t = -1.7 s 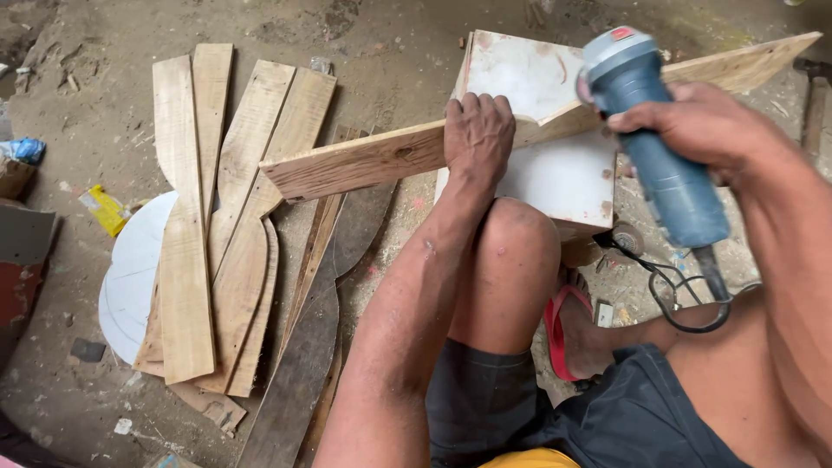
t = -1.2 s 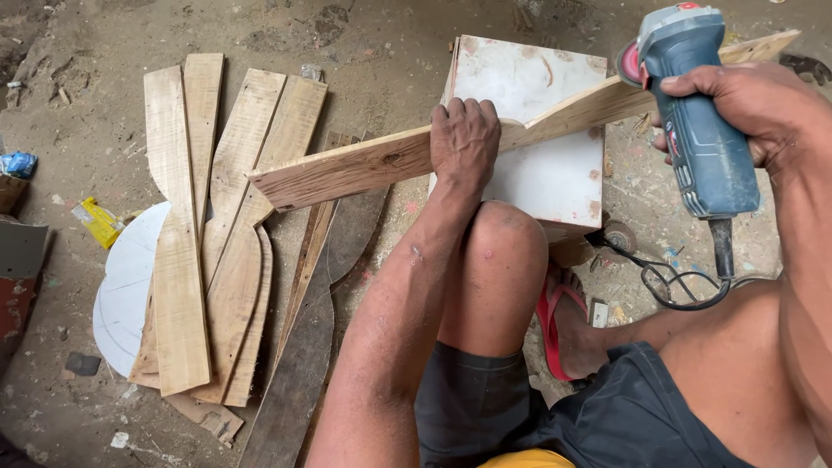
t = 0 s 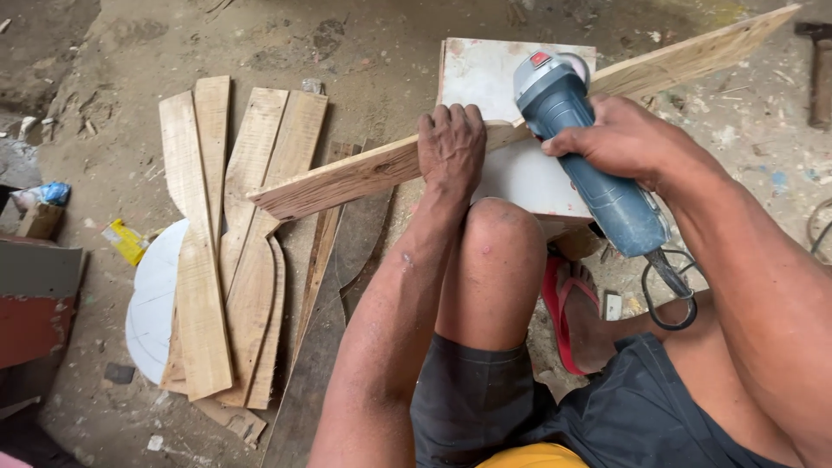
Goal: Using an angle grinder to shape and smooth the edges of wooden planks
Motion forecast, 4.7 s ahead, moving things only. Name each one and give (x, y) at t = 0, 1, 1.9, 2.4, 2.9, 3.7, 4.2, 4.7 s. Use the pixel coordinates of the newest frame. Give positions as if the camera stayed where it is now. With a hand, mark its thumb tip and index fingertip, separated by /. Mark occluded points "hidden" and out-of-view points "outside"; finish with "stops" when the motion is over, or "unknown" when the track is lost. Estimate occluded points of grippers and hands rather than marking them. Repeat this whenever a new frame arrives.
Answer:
blue angle grinder: (588, 153) (759, 106) (674, 120) (678, 118) (688, 120) (672, 133) (706, 126) (804, 110)
notched wooden plank with dark grain: (517, 133) (504, 134) (502, 133) (509, 136) (512, 138) (512, 137) (514, 139) (493, 127)
left hand: (462, 123)/(461, 130) (448, 150)/(446, 122) (444, 140)/(444, 122) (462, 128)/(456, 131) (462, 133)/(459, 136) (468, 139)/(464, 138) (466, 136)/(468, 135) (453, 145)/(444, 122)
right hand: (556, 149)/(563, 136) (766, 78)/(727, 83) (655, 116)/(644, 100) (658, 98)/(665, 96) (666, 102)/(678, 95) (649, 118)/(656, 105) (687, 108)/(693, 106) (801, 79)/(818, 37)

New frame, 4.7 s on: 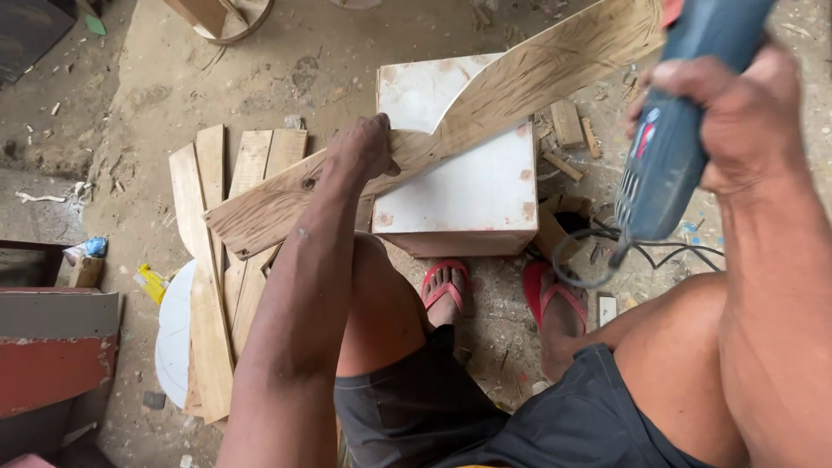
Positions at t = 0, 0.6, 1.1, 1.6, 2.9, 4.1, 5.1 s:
blue angle grinder: (686, 104) (505, 165) (505, 165) (560, 110) (638, 55) (527, 121) (481, 189)
left hand: (398, 171)/(387, 150) (402, 169)/(389, 137) (396, 159)/(395, 135) (389, 167)/(386, 137) (382, 168)/(368, 142) (380, 151)/(379, 152) (416, 181)/(404, 156)
right hand: (665, 76)/(690, 23) (496, 195)/(492, 155) (491, 191)/(490, 150) (541, 123)/(546, 96) (611, 71)/(636, 24) (502, 140)/(517, 90) (465, 210)/(471, 170)

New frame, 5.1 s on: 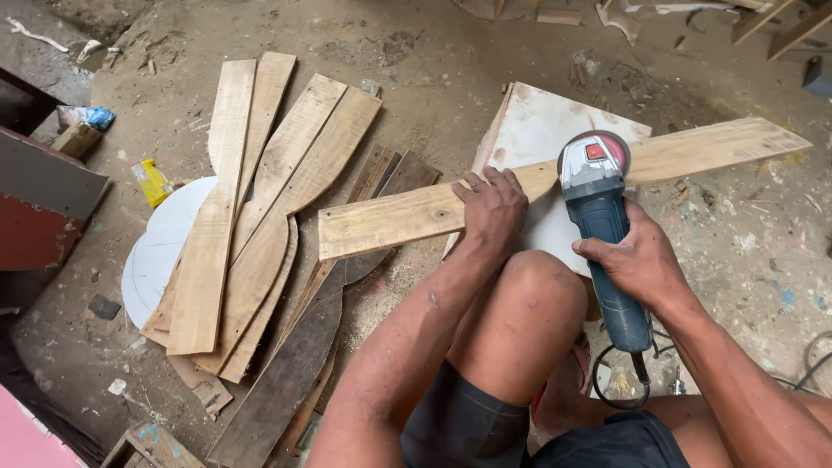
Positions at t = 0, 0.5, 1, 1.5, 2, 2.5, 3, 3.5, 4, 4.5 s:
blue angle grinder: (605, 237) (636, 249) (739, 234) outside outside (765, 245) (722, 237) (831, 229) outside outside
left hand: (506, 197)/(505, 168) (503, 193)/(505, 165) (493, 193)/(502, 163) (488, 195)/(502, 163) (485, 207)/(498, 179) (508, 178)/(515, 172) (518, 175)/(521, 172) (512, 175)/(519, 173) (518, 174)/(521, 172) (519, 168)/(524, 166)
right hand: (583, 249)/(596, 214) (613, 253)/(629, 218) (727, 224)/(722, 208) (831, 199)/outside outside (734, 229)/(743, 219) (708, 218)/(717, 212) (827, 203)/(824, 208) outside outside

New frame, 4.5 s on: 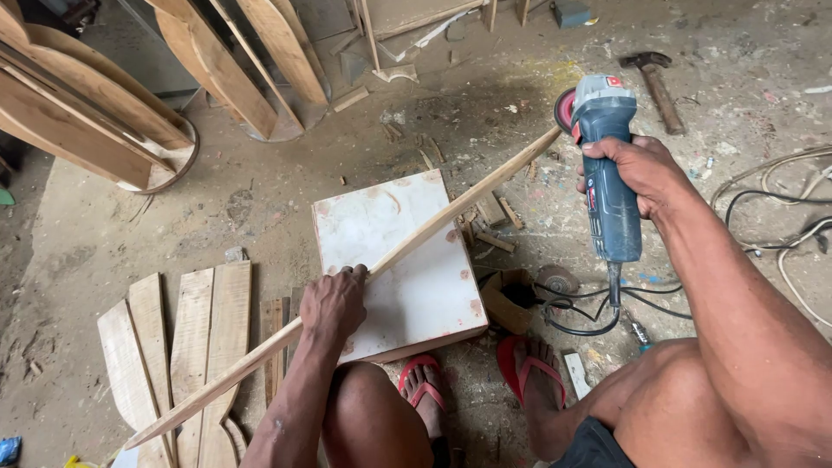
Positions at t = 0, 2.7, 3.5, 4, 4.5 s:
blue angle grinder: (608, 169) hidden (467, 310) (475, 296) (451, 317)
notched wooden plank with dark grain: (380, 266) (386, 300) (409, 258) (408, 258) (432, 240)
left hand: (350, 283)/(355, 277) (308, 385)/(274, 371) (353, 304)/(340, 300) (358, 307)/(350, 308) (357, 307)/(348, 308)

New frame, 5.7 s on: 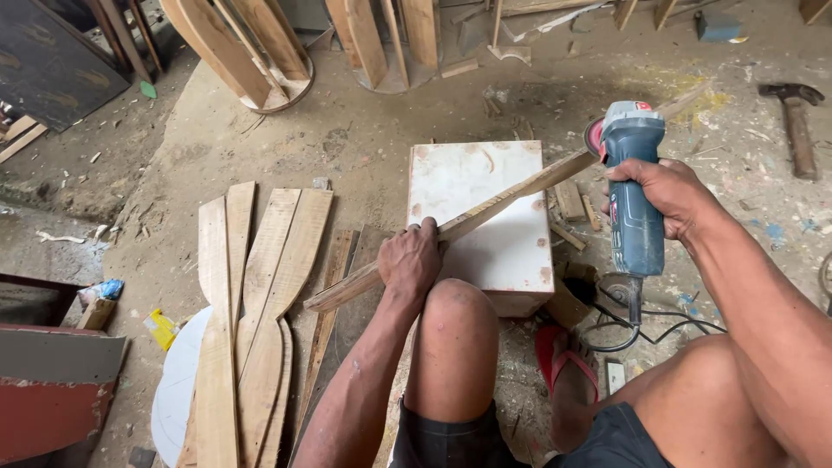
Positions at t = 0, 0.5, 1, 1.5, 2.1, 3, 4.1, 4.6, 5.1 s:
blue angle grinder: (633, 187) (544, 254) (642, 183) (574, 229) (575, 228) (668, 153) (630, 190) (562, 238) (513, 278)
notched wooden plank with dark grain: (510, 196) (529, 188) (515, 193) (502, 198) (447, 237) (433, 259) (398, 285) (395, 283) (399, 273)
left hand: (440, 235)/(423, 240) (442, 246)/(425, 243) (442, 247)/(426, 242) (420, 267)/(401, 265) (375, 310)/(351, 312) (352, 333)/(327, 344) (325, 356)/(301, 359) (328, 353)/(301, 359) (331, 352)/(304, 360)
right hand: (611, 178)/(613, 174) (514, 248)/(526, 235) (618, 170)/(630, 173) (547, 222)/(559, 213) (552, 224)/(546, 203) (652, 139)/(652, 138) (610, 181)/(605, 169) (541, 239)/(533, 216) (490, 283)/(489, 263)

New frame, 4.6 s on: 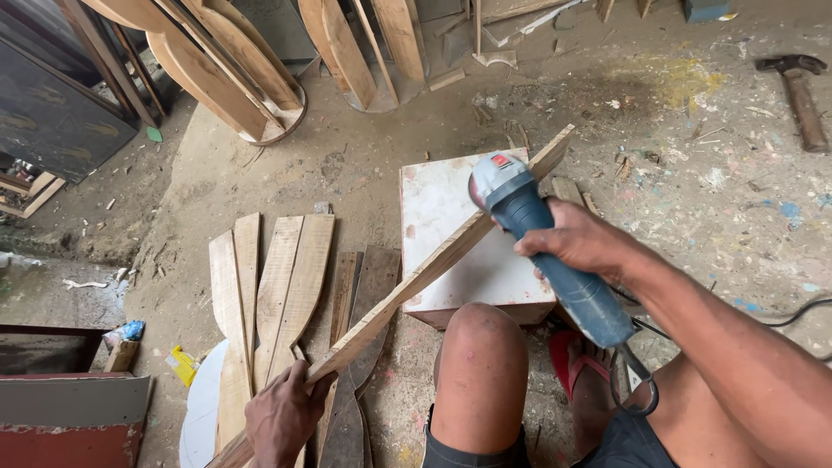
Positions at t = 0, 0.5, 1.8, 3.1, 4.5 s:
blue angle grinder: (546, 247) (500, 290) (620, 164) (546, 239) (605, 212)
notched wooden plank with dark grain: (394, 302) (397, 291) (398, 288) (505, 201) (565, 160)
left hand: (333, 376)/(307, 384) (337, 375)/(311, 385) (333, 367)/(305, 376) (436, 268)/(419, 265) (429, 270)/(427, 261)
right hand: (523, 251)/(517, 227) (477, 298)/(477, 277) (602, 157)/(598, 153) (514, 234)/(527, 221) (586, 208)/(587, 196)

